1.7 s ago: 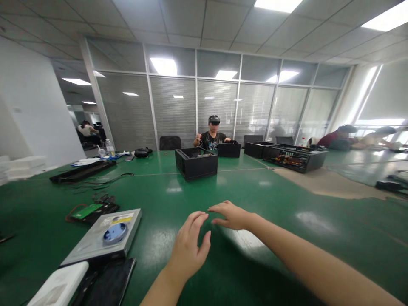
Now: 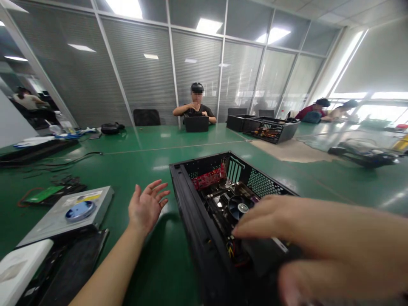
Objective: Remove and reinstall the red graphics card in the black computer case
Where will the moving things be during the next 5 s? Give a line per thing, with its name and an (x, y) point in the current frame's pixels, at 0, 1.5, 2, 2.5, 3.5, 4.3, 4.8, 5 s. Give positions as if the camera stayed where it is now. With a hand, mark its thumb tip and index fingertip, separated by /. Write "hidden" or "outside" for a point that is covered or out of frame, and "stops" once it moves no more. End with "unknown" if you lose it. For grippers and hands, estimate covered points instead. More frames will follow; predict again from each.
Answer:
black computer case: (196, 124) (196, 124) (196, 124) (196, 124) (196, 124) (249, 150) (253, 157) (250, 174)
black computer case: (239, 225) (239, 225) (210, 157) (195, 122) stops
left hand: (139, 184)/(160, 182) (149, 185)/(160, 184) (131, 183)/(142, 182) (142, 188)/(142, 185) (159, 188)/(158, 186) (161, 188)/(159, 187) stops

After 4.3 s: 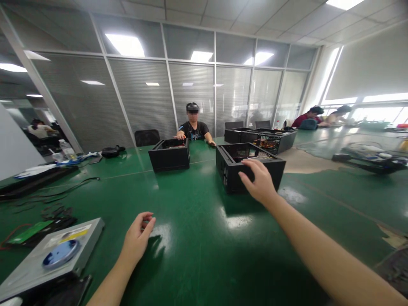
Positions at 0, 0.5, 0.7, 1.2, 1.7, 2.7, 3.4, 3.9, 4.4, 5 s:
black computer case: (249, 167) (254, 173) (252, 194) (257, 266) (257, 266) (257, 266) (257, 266) (173, 184) (173, 157) (173, 157)
black computer case: (170, 154) (170, 154) (170, 154) (170, 154) (170, 154) (170, 154) (170, 154) (170, 154) (170, 154) (240, 167)
red graphics card: hidden hidden hidden (222, 205) (223, 208) (218, 199) (170, 150) stops
left hand: (155, 219)/(154, 216) (158, 218)/(157, 216) (158, 217)/(156, 215) (153, 220)/(152, 216) (165, 222)/(163, 217) (163, 222)/(163, 222) (162, 224)/(162, 224) (133, 223)/(124, 211) (139, 223)/(135, 213) (150, 221)/(147, 212)
right hand: (243, 171)/(243, 162) (248, 167)/(254, 167) (247, 189)/(255, 188) (234, 235)/(220, 209) (237, 217)/(220, 205) (218, 192)/(215, 188) unknown

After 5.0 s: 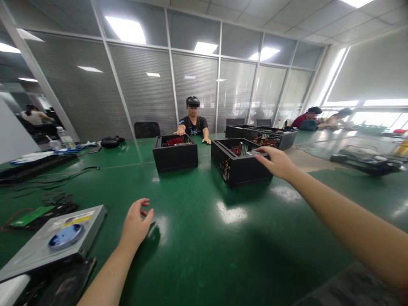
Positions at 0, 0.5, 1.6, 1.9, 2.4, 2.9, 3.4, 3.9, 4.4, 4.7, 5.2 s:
black computer case: (242, 162) (246, 167) (247, 255) (247, 255) (247, 255) (247, 255) (247, 255) (247, 255) (240, 246) (170, 165) (200, 137)
red graphics card: (235, 150) (235, 150) (208, 202) (204, 192) (207, 199) (208, 200) (212, 202) (210, 200) (210, 200) (210, 200) hidden
left hand: (153, 209)/(149, 201) (155, 210)/(152, 203) (160, 211)/(157, 204) (159, 212)/(159, 206) (162, 213)/(161, 209) (163, 213)/(162, 208) (162, 213)/(161, 209) (161, 212)/(160, 207) (145, 212)/(143, 205) (133, 211)/(128, 204) (145, 211)/(144, 203)
right hand: (255, 156)/(254, 153) (248, 163)/(250, 161) (218, 200)/(211, 200) (216, 188)/(209, 188) (215, 194)/(214, 196) (219, 196)/(213, 196) (221, 197)/(215, 198) (292, 266)/(259, 237) (260, 290)/(252, 289) (181, 197)/(177, 189) (178, 207)/(176, 200)

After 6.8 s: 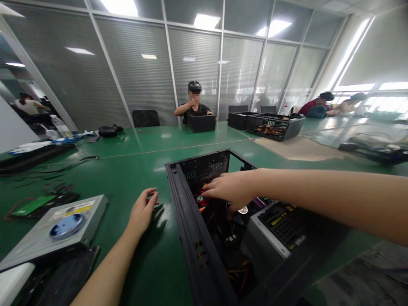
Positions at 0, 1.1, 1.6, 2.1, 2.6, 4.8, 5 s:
black computer case: (245, 225) (245, 225) (245, 225) (230, 215) (199, 122) stops
black computer case: (202, 123) (202, 123) (202, 123) (202, 123) (202, 123) hidden (272, 188)
red graphics card: (207, 201) (211, 175) (208, 173) (208, 173) (208, 173) hidden hidden
left hand: (158, 195)/(157, 191) (163, 198)/(161, 196) (160, 197)/(158, 194) (149, 195)/(151, 194) (129, 196)/(135, 195) (143, 190)/(158, 189) (143, 190)/(155, 187)
right hand: (226, 214)/(201, 195) (216, 168)/(208, 166) (300, 216)/(281, 184) (247, 281)/(246, 258) (148, 180)/(155, 163) unknown

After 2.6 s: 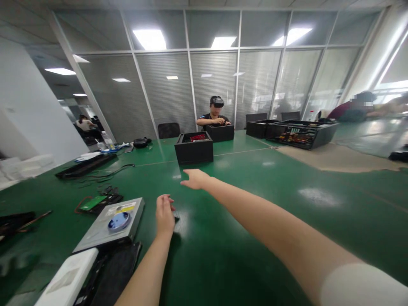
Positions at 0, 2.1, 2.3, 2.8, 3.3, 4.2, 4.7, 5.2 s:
black computer case: (220, 132) hidden (305, 200) (299, 267) (299, 267) (299, 267) (299, 267) hidden
red graphics card: hidden (296, 155) (296, 155) (247, 196) (240, 180) (251, 199) (279, 205) (279, 205)
left hand: (166, 197)/(170, 197) (177, 193)/(189, 193) (177, 193)/(187, 191) (179, 194)/(186, 192) (189, 199)/(191, 194) (188, 201)/(189, 195) (188, 201)/(189, 195) (172, 197)/(167, 194)

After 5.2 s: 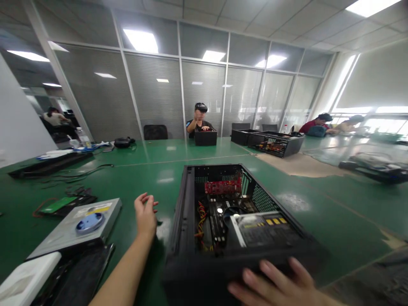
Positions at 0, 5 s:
black computer case: (205, 138) (207, 198)
left hand: (152, 197)/(148, 195) (136, 198)/(139, 193)

